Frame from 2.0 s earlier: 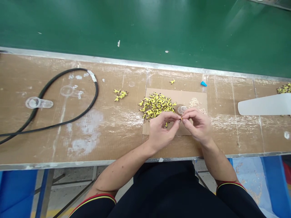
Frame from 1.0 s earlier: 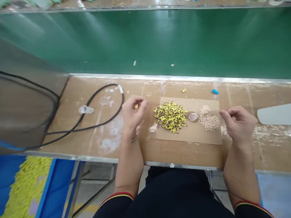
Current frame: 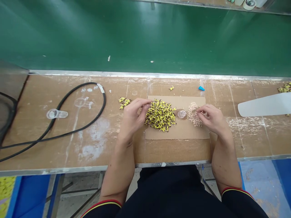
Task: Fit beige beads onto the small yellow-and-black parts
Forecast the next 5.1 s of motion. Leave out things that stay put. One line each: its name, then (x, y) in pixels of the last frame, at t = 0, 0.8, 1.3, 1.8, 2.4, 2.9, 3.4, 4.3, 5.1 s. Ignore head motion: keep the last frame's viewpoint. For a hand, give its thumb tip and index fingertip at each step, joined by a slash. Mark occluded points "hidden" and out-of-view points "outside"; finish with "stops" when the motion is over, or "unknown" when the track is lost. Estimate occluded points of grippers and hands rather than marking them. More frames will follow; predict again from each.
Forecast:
small yellow-and-black part: hidden hidden hidden hidden (168, 123) (161, 114) (162, 112) (180, 123) (178, 121)
beige bead: hidden (183, 128) (182, 129) (181, 130) (183, 126) (185, 114) (186, 115) (189, 123) (188, 125)
left hand: (149, 105)/(153, 104) (181, 129)/(183, 130) (182, 130)/(182, 133) (182, 131)/(180, 133) (177, 125)/(176, 124) (161, 112)/(158, 111) (164, 111)/(161, 110) (183, 124)/(178, 123) (180, 122)/(177, 119)
right hand: (199, 113)/(197, 115) (182, 130)/(183, 131) (182, 131)/(180, 131) (181, 130)/(179, 131) (185, 125)/(184, 127) (187, 115)/(185, 117) (188, 116)/(187, 118) (188, 122)/(189, 125) (188, 124)/(189, 125)

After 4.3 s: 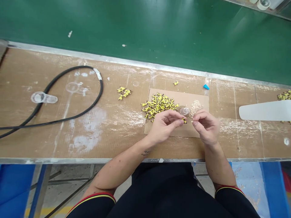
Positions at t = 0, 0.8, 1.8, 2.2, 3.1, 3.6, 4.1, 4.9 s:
left hand: (187, 122)/(182, 120) (184, 119)/(181, 117) (187, 121)/(185, 123) (189, 122)/(185, 125) (188, 123)/(185, 125) (183, 123)/(187, 124) (184, 122)/(185, 126) (184, 127)/(180, 132)
right hand: (192, 121)/(192, 123) (192, 122)/(193, 124) (190, 121)/(190, 122) (189, 119)/(188, 122) (188, 120)/(188, 124) (187, 121)/(188, 124) (187, 120)/(187, 123) (186, 127)/(184, 128)

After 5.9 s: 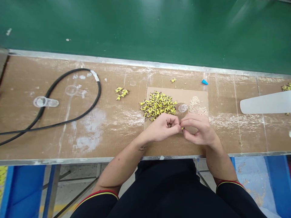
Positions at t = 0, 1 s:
right hand: (185, 129)/(180, 131) (184, 133)/(187, 138)

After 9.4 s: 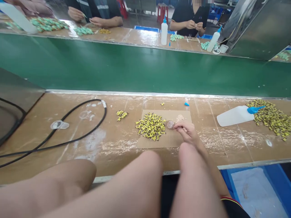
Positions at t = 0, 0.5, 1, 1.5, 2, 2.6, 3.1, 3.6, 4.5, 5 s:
small yellow-and-black part: hidden hidden hidden hidden hidden hidden (160, 130) (159, 130) (152, 118) (150, 118)
right hand: (176, 128)/(172, 130) (176, 128)/(172, 130) (192, 119)/(188, 119) (186, 119)/(184, 119) (187, 117)/(187, 119) (173, 129)/(171, 131) (170, 132)/(168, 131) (172, 128)/(171, 130) (174, 124)/(172, 126) (173, 125)/(172, 126)

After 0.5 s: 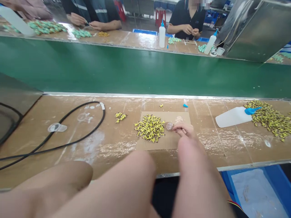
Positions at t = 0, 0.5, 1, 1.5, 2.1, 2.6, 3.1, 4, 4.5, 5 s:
small yellow-and-black part: hidden hidden hidden hidden hidden (160, 131) (160, 131) (153, 119) (150, 119) (158, 122)
beige bead: hidden hidden hidden hidden (171, 130) (169, 132) (171, 130) (172, 126) (173, 126) (176, 124)
right hand: (177, 130)/(172, 132) (192, 121)/(188, 121) (186, 120)/(185, 121) (187, 118)/(187, 121) (173, 131)/(171, 132) (170, 133)/(169, 132) (172, 130)/(171, 132) (174, 126)/(172, 127) (173, 126)/(172, 127) (176, 124)/(175, 125)

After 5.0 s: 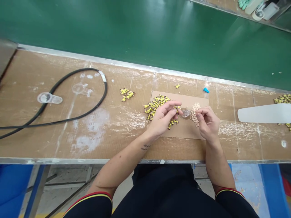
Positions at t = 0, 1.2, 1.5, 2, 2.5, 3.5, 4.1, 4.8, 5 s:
small yellow-and-black part: (176, 109) (182, 118) (186, 117) (189, 121) (188, 121) (187, 120) (188, 121) (189, 122) (190, 124)
beige bead: (196, 113) (192, 121) (193, 121) hidden hidden hidden hidden hidden hidden
left hand: (179, 110)/(180, 106) (184, 115)/(184, 119) (188, 117)/(187, 117) (190, 124)/(189, 120) (185, 122)/(185, 114) (183, 121)/(193, 113) (184, 122)/(194, 120) (185, 126)/(189, 131) (186, 130)/(188, 133)
right hand: (197, 113)/(195, 114) (195, 121)/(193, 123) (195, 122)/(194, 123) (193, 122)/(192, 124) (191, 121)/(190, 123) (189, 120)/(187, 122) (188, 121)/(186, 122) (190, 126)/(190, 121) (190, 125)/(190, 125)

